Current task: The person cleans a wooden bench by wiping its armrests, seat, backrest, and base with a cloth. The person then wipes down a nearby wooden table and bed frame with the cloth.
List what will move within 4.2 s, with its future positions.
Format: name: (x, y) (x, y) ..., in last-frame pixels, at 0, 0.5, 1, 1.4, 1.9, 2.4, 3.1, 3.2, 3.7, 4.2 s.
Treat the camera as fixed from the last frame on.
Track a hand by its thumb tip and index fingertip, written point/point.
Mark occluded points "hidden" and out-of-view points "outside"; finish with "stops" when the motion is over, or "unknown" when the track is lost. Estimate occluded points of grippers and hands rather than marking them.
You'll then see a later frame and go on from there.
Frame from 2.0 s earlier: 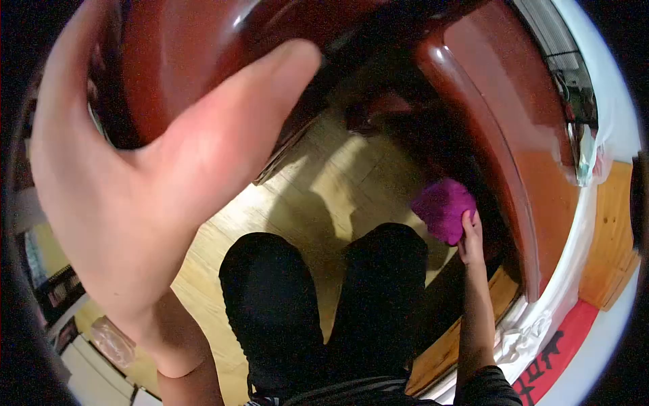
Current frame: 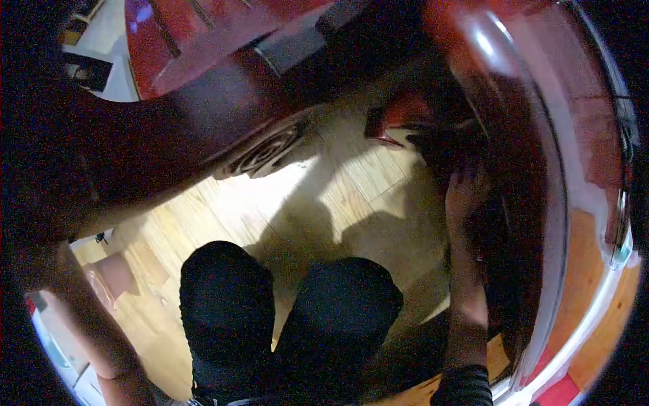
purple cloth: hidden (435, 165) (452, 240) (433, 143) (408, 200) (482, 332) (425, 309) (464, 299) (478, 290) (440, 293)
right hand: (465, 172)/(476, 163) (434, 179)/(445, 164) (467, 240)/(471, 239) (396, 143)/(407, 120) (384, 200)/(386, 189) (503, 352)/(506, 330) (442, 302)/(450, 295) (452, 313)/(465, 299) (469, 271)/(474, 265) (447, 292)/(449, 278)

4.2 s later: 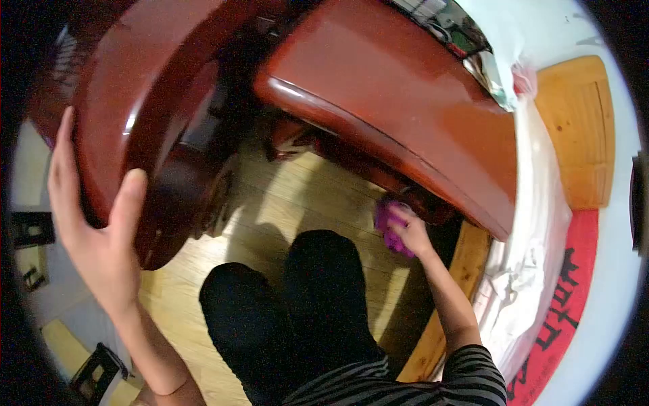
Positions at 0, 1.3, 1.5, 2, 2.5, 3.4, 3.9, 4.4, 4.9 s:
purple cloth: (392, 224) (293, 145) (293, 145) (295, 129) (415, 188) (444, 196) (442, 258) (405, 246) (402, 340)
left hand: (124, 168)/(74, 110) (134, 178)/(68, 116) (135, 178)/(65, 115) (132, 180)/(60, 120) (131, 180)/(65, 118) (121, 172)/(72, 114) (118, 166)/(73, 113) (117, 168)/(76, 114) (123, 175)/(79, 109)
right hand: (396, 220)/(390, 210) (318, 129)/(305, 120) (311, 131)/(309, 125) (292, 181)/(277, 158) (419, 228)/(419, 221) (420, 213)/(427, 197) (448, 267)/(450, 248) (421, 256)/(413, 241) (422, 339)/(418, 330)

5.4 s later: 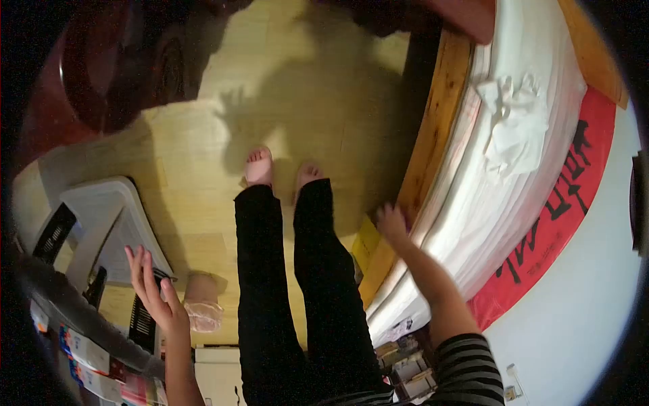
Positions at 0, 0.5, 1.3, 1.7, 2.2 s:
purple cloth: (398, 216) (366, 273) (366, 275) (338, 326) (336, 326)
left hand: (160, 278)/(144, 251) (231, 355)/(227, 346) (257, 373)/(256, 368) (273, 378)/(271, 374) (285, 387)/(285, 384)
right hand: (382, 216)/(383, 206) (356, 276)/(356, 268) (354, 286)/(356, 280) (332, 320)/(332, 313) (328, 331)/(329, 327)

